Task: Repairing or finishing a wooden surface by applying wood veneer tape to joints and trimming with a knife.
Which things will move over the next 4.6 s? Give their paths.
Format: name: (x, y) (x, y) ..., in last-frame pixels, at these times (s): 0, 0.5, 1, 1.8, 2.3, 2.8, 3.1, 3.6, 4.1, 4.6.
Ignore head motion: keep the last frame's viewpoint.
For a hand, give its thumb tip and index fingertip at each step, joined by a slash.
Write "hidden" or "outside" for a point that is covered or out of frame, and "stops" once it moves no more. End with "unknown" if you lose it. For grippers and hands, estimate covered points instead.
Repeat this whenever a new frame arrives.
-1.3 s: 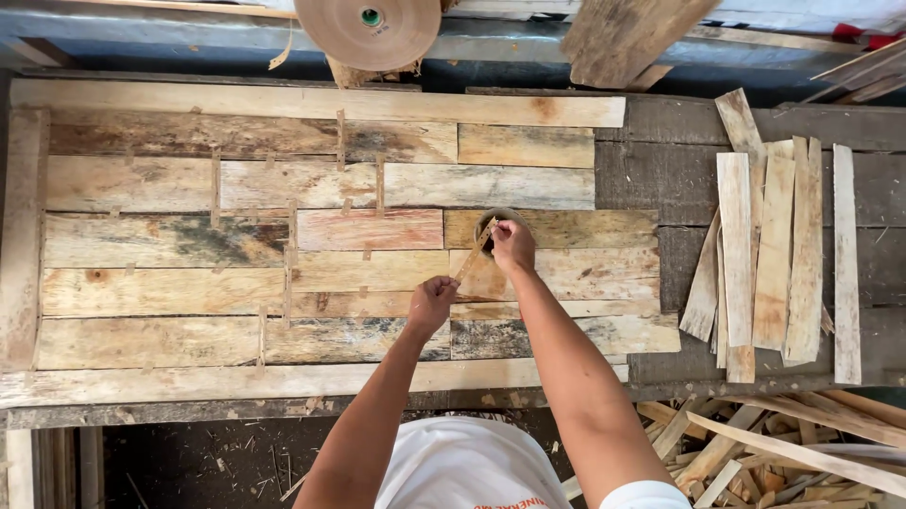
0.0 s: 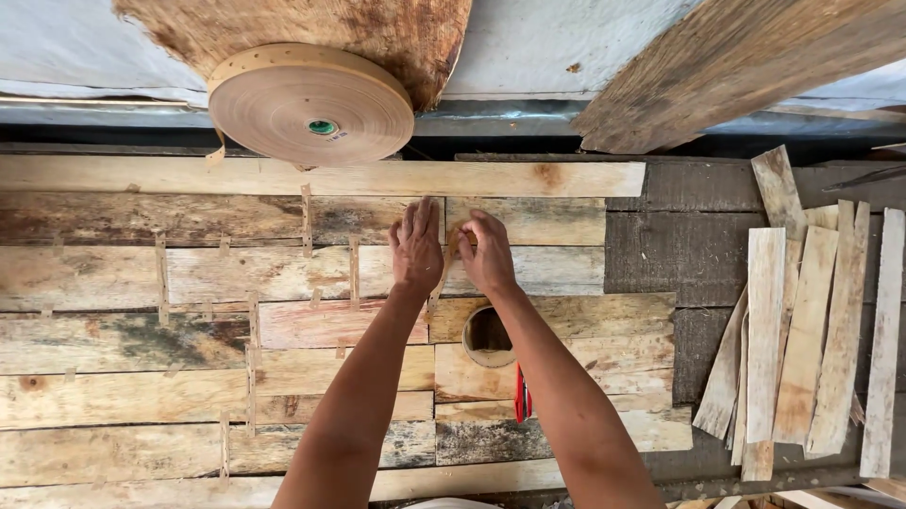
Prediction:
strip of brown veneer tape: (449, 257) (461, 248) (512, 242) (517, 240) (494, 252) (459, 252) (442, 241) stops
right hand: (461, 237)/(465, 230) (483, 225)/(487, 221) (552, 226)/(555, 223) (559, 225)/(564, 223) (538, 226)/(542, 226) (468, 214)/(471, 213) (446, 204)/(453, 202) (446, 196)/(451, 194) (444, 194)/(450, 195) (447, 197)/(458, 184)

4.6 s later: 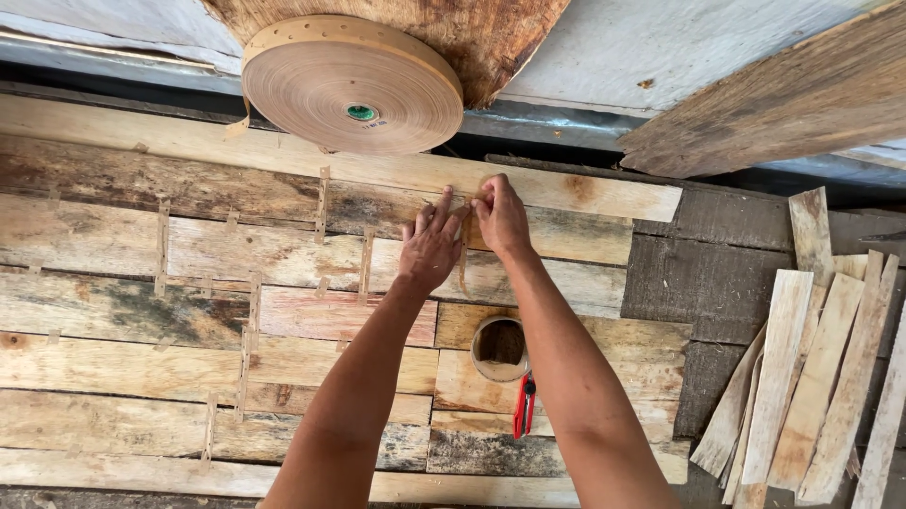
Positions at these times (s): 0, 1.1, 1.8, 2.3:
right hand: (474, 201)/(489, 189) (466, 190)/(482, 192) stops

